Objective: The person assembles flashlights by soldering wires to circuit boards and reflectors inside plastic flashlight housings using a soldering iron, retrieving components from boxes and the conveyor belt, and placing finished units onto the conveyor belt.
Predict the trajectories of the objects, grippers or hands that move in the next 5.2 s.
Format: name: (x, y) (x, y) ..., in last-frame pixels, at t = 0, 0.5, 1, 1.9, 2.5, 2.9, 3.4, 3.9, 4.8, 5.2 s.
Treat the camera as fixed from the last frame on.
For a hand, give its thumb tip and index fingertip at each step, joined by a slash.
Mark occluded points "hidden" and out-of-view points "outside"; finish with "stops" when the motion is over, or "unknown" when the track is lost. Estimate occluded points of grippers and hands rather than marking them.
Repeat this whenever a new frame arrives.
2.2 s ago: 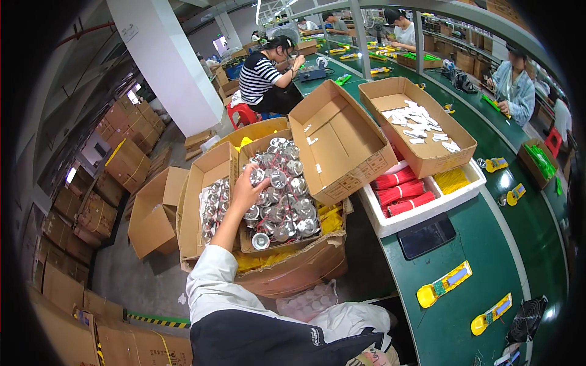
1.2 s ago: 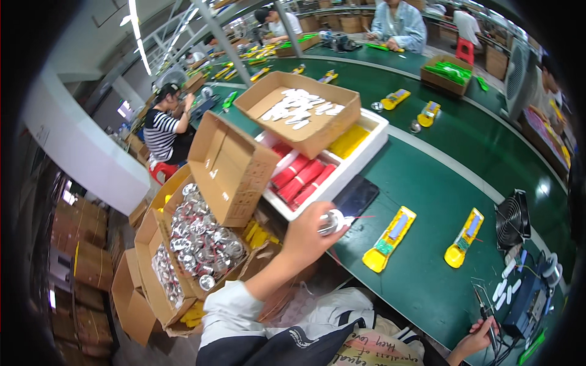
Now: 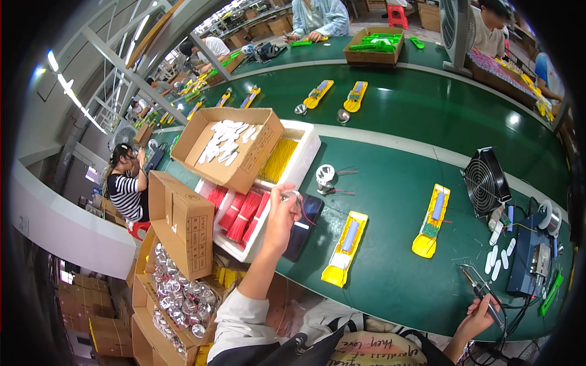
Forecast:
soldering iron: (483, 294) (484, 291) (484, 292) (436, 297) (424, 286) (425, 286) (417, 294) (393, 288) stops
silver reflector with wires: (291, 199) (312, 265) (320, 257) (316, 271) (318, 277) (311, 279) (311, 279) (318, 281) stops
left hand: (296, 195)/(293, 190) (311, 264)/(303, 260) (325, 253)/(323, 248) (327, 265)/(324, 262) (328, 269)/(325, 268) (320, 270)/(319, 268) (331, 278)/(328, 275) (338, 279)/(335, 275) stops
right hand: (489, 295)/(488, 294) (491, 294)/(491, 292) (492, 295)/(491, 293) (442, 300)/(448, 299) (425, 285)/(434, 285) (427, 285)/(436, 286) (420, 294)/(431, 294) (394, 289)/(407, 287) stops

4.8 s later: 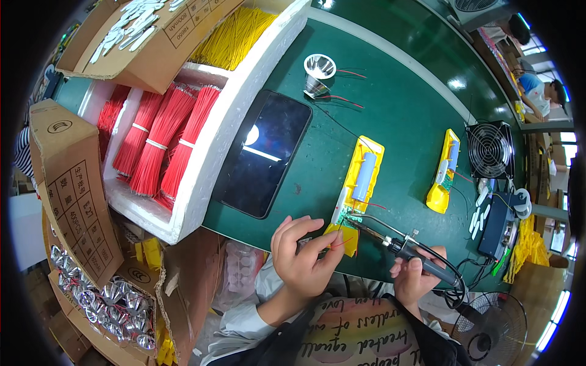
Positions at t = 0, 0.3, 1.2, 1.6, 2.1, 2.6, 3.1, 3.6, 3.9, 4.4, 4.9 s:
soldering iron: (408, 253) (410, 254) (429, 258) (416, 256) (414, 256) (416, 257) (424, 260) (440, 261) (455, 263) (456, 268) (456, 268)
yellow flashlight housing with battery: (356, 194) (356, 194) (356, 194) (356, 194) (356, 194) (356, 194) (356, 194) (356, 194) (367, 186) (367, 232) (368, 223)
silver reflector with wires: (303, 246) (303, 246) (304, 252) (303, 249) (304, 250) (305, 251) (313, 254) (321, 257) (361, 224) (414, 173) (403, 174)
left hand: (334, 238)/(332, 235) (332, 237)/(331, 235) (334, 242)/(336, 240) (334, 241)/(336, 237) (335, 241)/(338, 237) (336, 239)/(339, 237) (338, 238)/(339, 236) (340, 241)/(332, 227) (346, 214)/(339, 185) (355, 229)/(370, 229) (348, 247)/(345, 217)
right hand: (416, 259)/(421, 251) (416, 260)/(423, 251) (441, 262)/(445, 257) (423, 258)/(430, 253) (422, 258)/(429, 252) (423, 259)/(432, 254) (433, 264)/(440, 258) (449, 263)/(451, 261) (461, 264)/(463, 264) stops

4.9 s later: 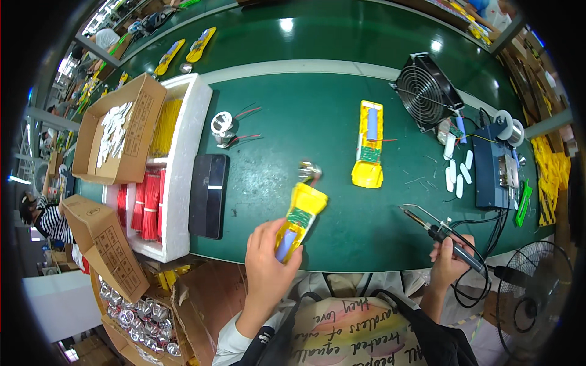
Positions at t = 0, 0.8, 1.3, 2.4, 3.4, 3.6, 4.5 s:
soldering iron: (446, 239) (410, 242) (376, 245) (371, 246) (371, 247) (371, 248) (435, 238)
yellow flashlight housing with battery: (297, 222) (289, 238) (290, 238) (291, 236) (293, 236) (293, 236) (287, 231)
silver reflector with wires: (309, 171) (329, 199) stops
left hand: (295, 247)/(278, 223) (295, 250)/(292, 247) (299, 255)/(293, 251) (297, 252)/(294, 252) (298, 252)/(294, 250) (297, 252)/(294, 250) (290, 241)/(286, 239)
right hand: (446, 236)/(452, 235) (415, 249)/(429, 236) (375, 249)/(390, 237) (371, 250)/(384, 239) unknown

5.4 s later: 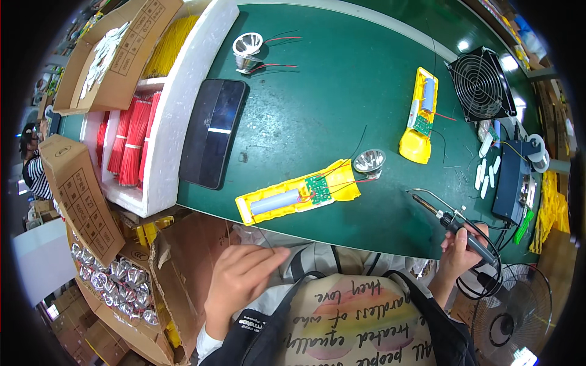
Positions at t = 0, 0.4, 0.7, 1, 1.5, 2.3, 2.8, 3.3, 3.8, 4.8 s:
soldering iron: (455, 226) (453, 234) (442, 234) (411, 227) (408, 227) (408, 226) (422, 228) (424, 231) (434, 231) (456, 236)
yellow flashlight housing with battery: (298, 194) (298, 194) (298, 194) (298, 194) (298, 194) (298, 194) (298, 194) (298, 194) (298, 192) outside
silver reflector with wires: (369, 163) (369, 163) (369, 163) (369, 163) (369, 163) (369, 163) (369, 163) (369, 163) (369, 163) outside
left hand: (265, 263)/(279, 249) (290, 232)/(289, 227) (300, 224)/(299, 216) (301, 222)/(304, 212) (303, 224)/(307, 212) (303, 221)/(307, 211) (306, 217)/(306, 209) (306, 214)/(302, 207) (296, 221)/(297, 205) outside
right hand: (462, 227)/(467, 227) (462, 237)/(467, 233) (449, 242)/(460, 231) (416, 236)/(433, 222) (412, 234)/(427, 221) (412, 235)/(427, 222) (428, 234)/(441, 221) (430, 236)/(442, 225) (440, 236)/(449, 228) (454, 240)/(457, 235)

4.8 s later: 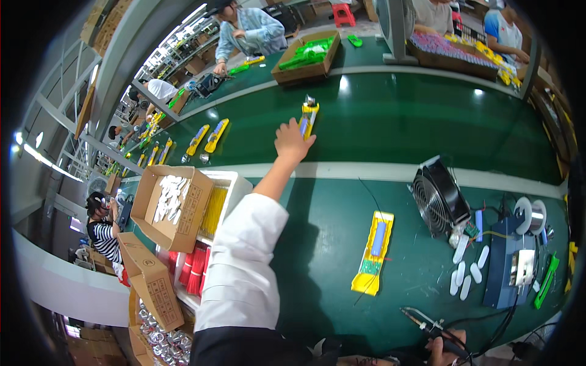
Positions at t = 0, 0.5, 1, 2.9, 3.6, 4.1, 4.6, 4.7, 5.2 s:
soldering iron: (440, 335) (442, 327) (453, 320) (429, 333) (388, 327) (389, 326) (389, 327) (389, 329) (432, 327)
yellow flashlight housing with battery: (307, 123) (291, 126) stops
yellow flashlight housing with battery: (374, 253) (374, 253) (376, 249) (340, 286) stops
left hand: (309, 137)/(294, 125) (373, 267)/(364, 266) (381, 278)/(365, 271) (326, 315)/(322, 315) (331, 319)/(325, 321) (332, 319)/(326, 321) (332, 318)/(326, 320) (331, 318)/(325, 321) (329, 314)/(327, 312)
right hand: (434, 340)/(443, 334) (444, 330)/(450, 326) (456, 320)/(459, 318) (431, 332)/(440, 330) (388, 329)/(404, 324) (388, 328)/(405, 323) (388, 329)/(405, 322) (388, 331)/(406, 325) (435, 328)/(442, 326)

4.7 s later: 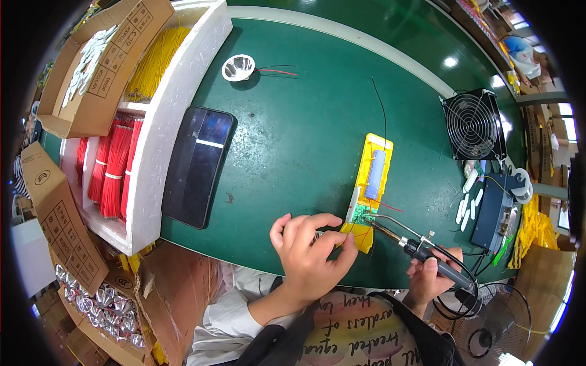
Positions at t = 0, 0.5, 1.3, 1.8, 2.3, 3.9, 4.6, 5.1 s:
soldering iron: (424, 254) (447, 256) (443, 257) (435, 289) (411, 267) (411, 265) (418, 268) (428, 278)
yellow flashlight housing with battery: (367, 192) (364, 193) (349, 209) stops
silver reflector with wires: (318, 238) (303, 241) (278, 245) (293, 249) (299, 251) hidden hidden (300, 249)
left hand: (343, 238)/(340, 243) (341, 232)/(339, 229) (308, 244)/(307, 239) (321, 247)/(321, 241) (328, 250)/(326, 246) (330, 248)/(327, 247) (331, 248)/(327, 246) (324, 244)/(324, 241)
right hand: (432, 258)/(437, 251) (454, 257)/(455, 257) (449, 256)/(451, 258) (446, 300)/(452, 286) (417, 271)/(428, 263) (419, 267)/(428, 261) (426, 270)/(434, 263) (439, 285)/(444, 274)

